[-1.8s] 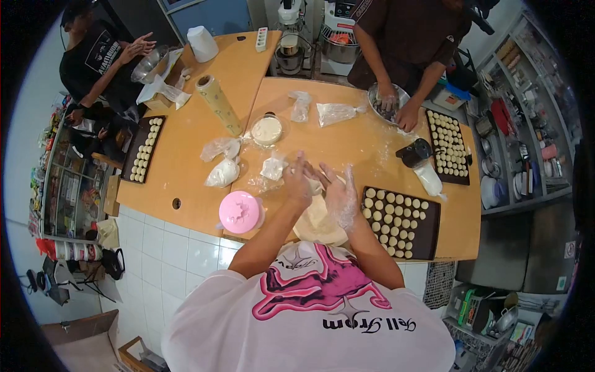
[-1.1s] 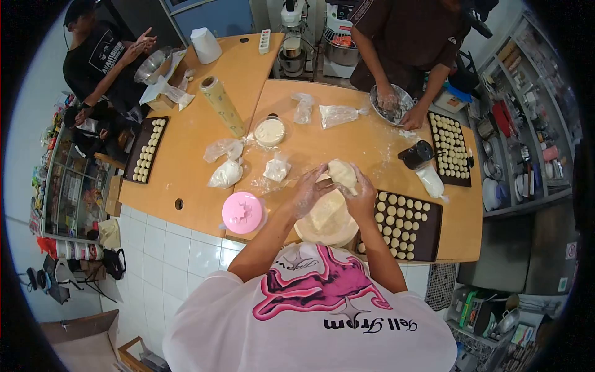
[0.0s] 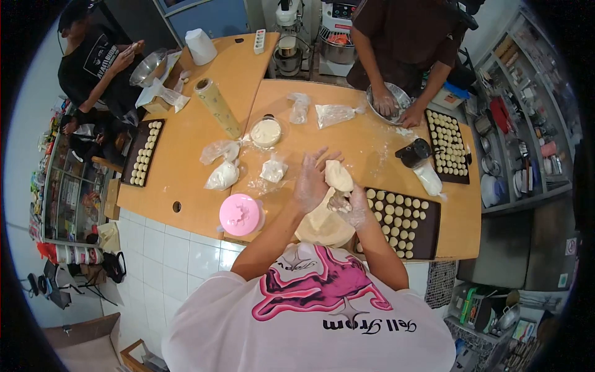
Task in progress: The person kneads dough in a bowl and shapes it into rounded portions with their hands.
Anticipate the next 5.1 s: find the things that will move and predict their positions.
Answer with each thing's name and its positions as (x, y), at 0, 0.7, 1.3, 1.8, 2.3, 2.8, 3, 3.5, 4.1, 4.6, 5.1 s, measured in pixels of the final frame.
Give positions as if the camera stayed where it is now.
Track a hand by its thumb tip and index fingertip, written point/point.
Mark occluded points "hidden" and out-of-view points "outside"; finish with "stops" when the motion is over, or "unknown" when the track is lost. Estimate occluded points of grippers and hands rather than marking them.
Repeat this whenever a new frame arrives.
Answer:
lump of pale dough: (338, 177) (329, 178) (331, 181) (329, 183) (329, 185) (330, 187) (332, 187) (330, 191) (328, 193) (303, 184) (331, 209)
left hand: (308, 153)/(330, 150) (328, 170)/(335, 172) (338, 185)/(339, 185) (325, 183)/(329, 187) (325, 181)/(327, 190) (332, 185)/(330, 189) (328, 181)/(328, 189) (326, 181)/(328, 186) (312, 175)/(313, 191) (282, 159)/(300, 173) (322, 178)/(350, 188)
right hand: (347, 175)/(338, 188) (340, 175)/(330, 191) (347, 181)/(328, 193) (334, 190)/(332, 205) (331, 196)/(329, 206) (336, 195)/(331, 204) (333, 195)/(331, 197) (336, 198)/(331, 207) (337, 192)/(335, 186) (324, 210)/(329, 184) (319, 213)/(333, 187)

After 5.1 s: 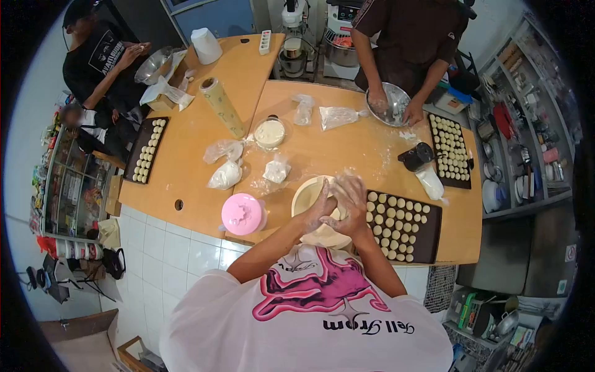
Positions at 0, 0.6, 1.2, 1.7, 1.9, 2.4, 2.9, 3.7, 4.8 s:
lump of pale dough: (333, 210) (340, 188) (327, 192) (363, 197) (352, 198) (324, 203) (323, 200) hidden (318, 202)
clear plastic bag of flour: (276, 170) (276, 170) (276, 170) (276, 170) (276, 170) (278, 170) (278, 167) (329, 232) (331, 242)
left hand: (325, 180)/(352, 190) (333, 186)/(345, 171) (309, 164)/(323, 173) (344, 192)/(352, 197) (306, 179)/(303, 176) (289, 181)/(284, 169) (263, 162)/(266, 155) (316, 189)/(318, 175) (329, 211)/(334, 213)
right hand: (321, 214)/(336, 189) (355, 170)/(338, 169) (317, 206)/(338, 172) (355, 188)/(352, 193) (348, 192)/(347, 199) (330, 221)/(331, 205) (322, 209)/(325, 188) (330, 223)/(328, 216) (339, 239)/(330, 237)

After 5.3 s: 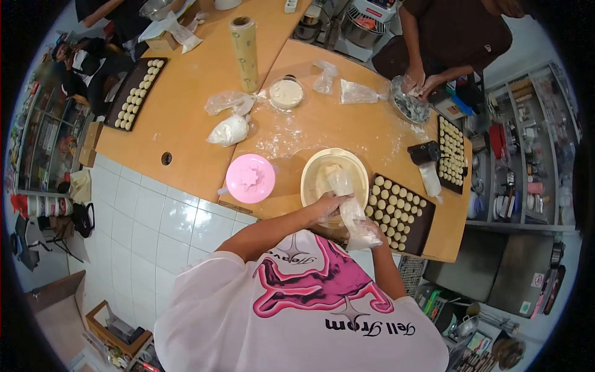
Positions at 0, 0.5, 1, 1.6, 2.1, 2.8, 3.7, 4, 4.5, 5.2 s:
right hand: (360, 222)/(347, 215) (364, 213)/(356, 211) (364, 217)/(360, 211) (371, 218)/(363, 214) (368, 217)/(360, 215) (366, 212)/(359, 211) (365, 210)/(356, 210) (368, 211)/(357, 210) (366, 216)/(357, 214) (368, 217)/(359, 215)

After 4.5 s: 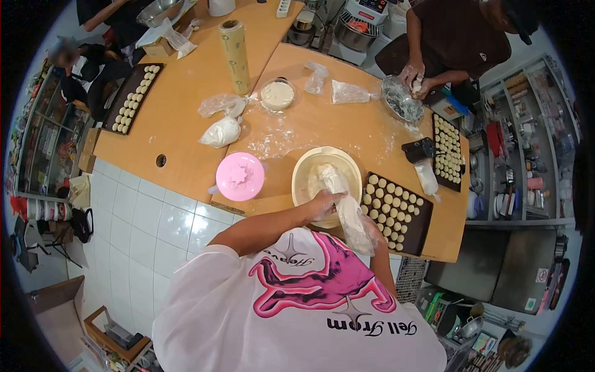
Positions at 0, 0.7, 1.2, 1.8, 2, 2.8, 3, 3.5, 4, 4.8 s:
clear plastic bag of flour: (354, 224) (358, 225) (358, 227) (357, 228) (359, 229) (356, 227) (353, 224) (353, 205) (367, 198) (361, 178)
left hand: (345, 193)/(346, 193) (347, 193)/(353, 199) (347, 194)/(350, 199) (348, 198)/(352, 200) (348, 198)/(352, 199) (346, 196)/(350, 197) (336, 189)/(340, 192) (351, 179)/(353, 176) (365, 185)/(371, 181) (348, 163)/(350, 159)
right hand: (359, 214)/(351, 213) (362, 216)/(353, 214) (364, 216)/(353, 214) (363, 216)/(353, 214) (364, 217)/(353, 214) (362, 216)/(352, 212) (362, 216)/(352, 212) (347, 214)/(354, 198) (350, 213)/(356, 190) (370, 180)/(373, 175)

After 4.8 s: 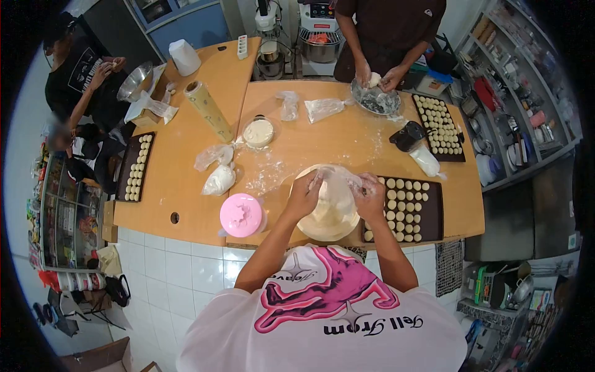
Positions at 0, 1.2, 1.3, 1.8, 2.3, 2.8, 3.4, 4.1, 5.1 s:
clear plastic bag of flour: (342, 184) (285, 153) (279, 152) (275, 163) (277, 164) (278, 165) (274, 165) (271, 165) hidden
pitcher with pink lid: (241, 215) (241, 215) (241, 215) (241, 215) (241, 215) (241, 215) (241, 215) (241, 217) (273, 178)
left hand: (324, 175)/(327, 171) (287, 146)/(284, 152) (281, 142)/(277, 147) (260, 162)/(263, 150) (265, 169)/(272, 149) (272, 172)/(270, 162) (271, 175)/(268, 160) (211, 216)/(219, 228) (237, 162)/(240, 182)
right hand: (352, 183)/(353, 178) (345, 194)/(345, 190) (341, 197)/(341, 191) (330, 210)/(331, 207) (330, 209)/(331, 204) (329, 208)/(330, 202) (329, 206)/(331, 200) (327, 205)/(330, 181) (325, 214)/(331, 189)

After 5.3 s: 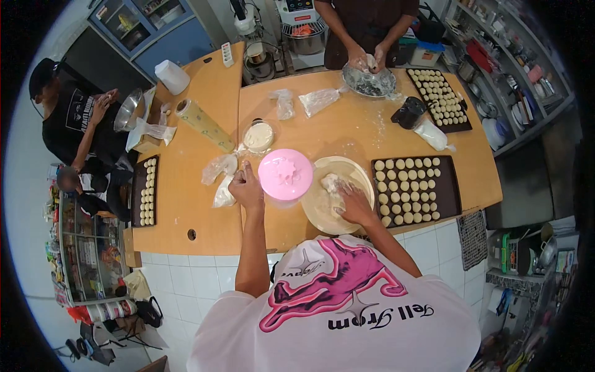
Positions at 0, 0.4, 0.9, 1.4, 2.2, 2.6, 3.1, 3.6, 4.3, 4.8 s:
pitcher with pink lid: (285, 174) (288, 172) (294, 168) (299, 167) (308, 166) (312, 165) (314, 165) (283, 175) (259, 214) (258, 219)
left hand: (247, 163)/(249, 185) (251, 157)/(254, 179) (257, 150)/(257, 174) unknown
right hand: (339, 211)/(340, 185) (345, 204)/(349, 189) (343, 205)/(348, 194) (344, 205)/(348, 194) (344, 206)/(347, 195) (344, 206)/(348, 195) (345, 206)/(347, 194) (343, 197)/(345, 178) (337, 188)/(331, 179) (339, 188)/(342, 173)

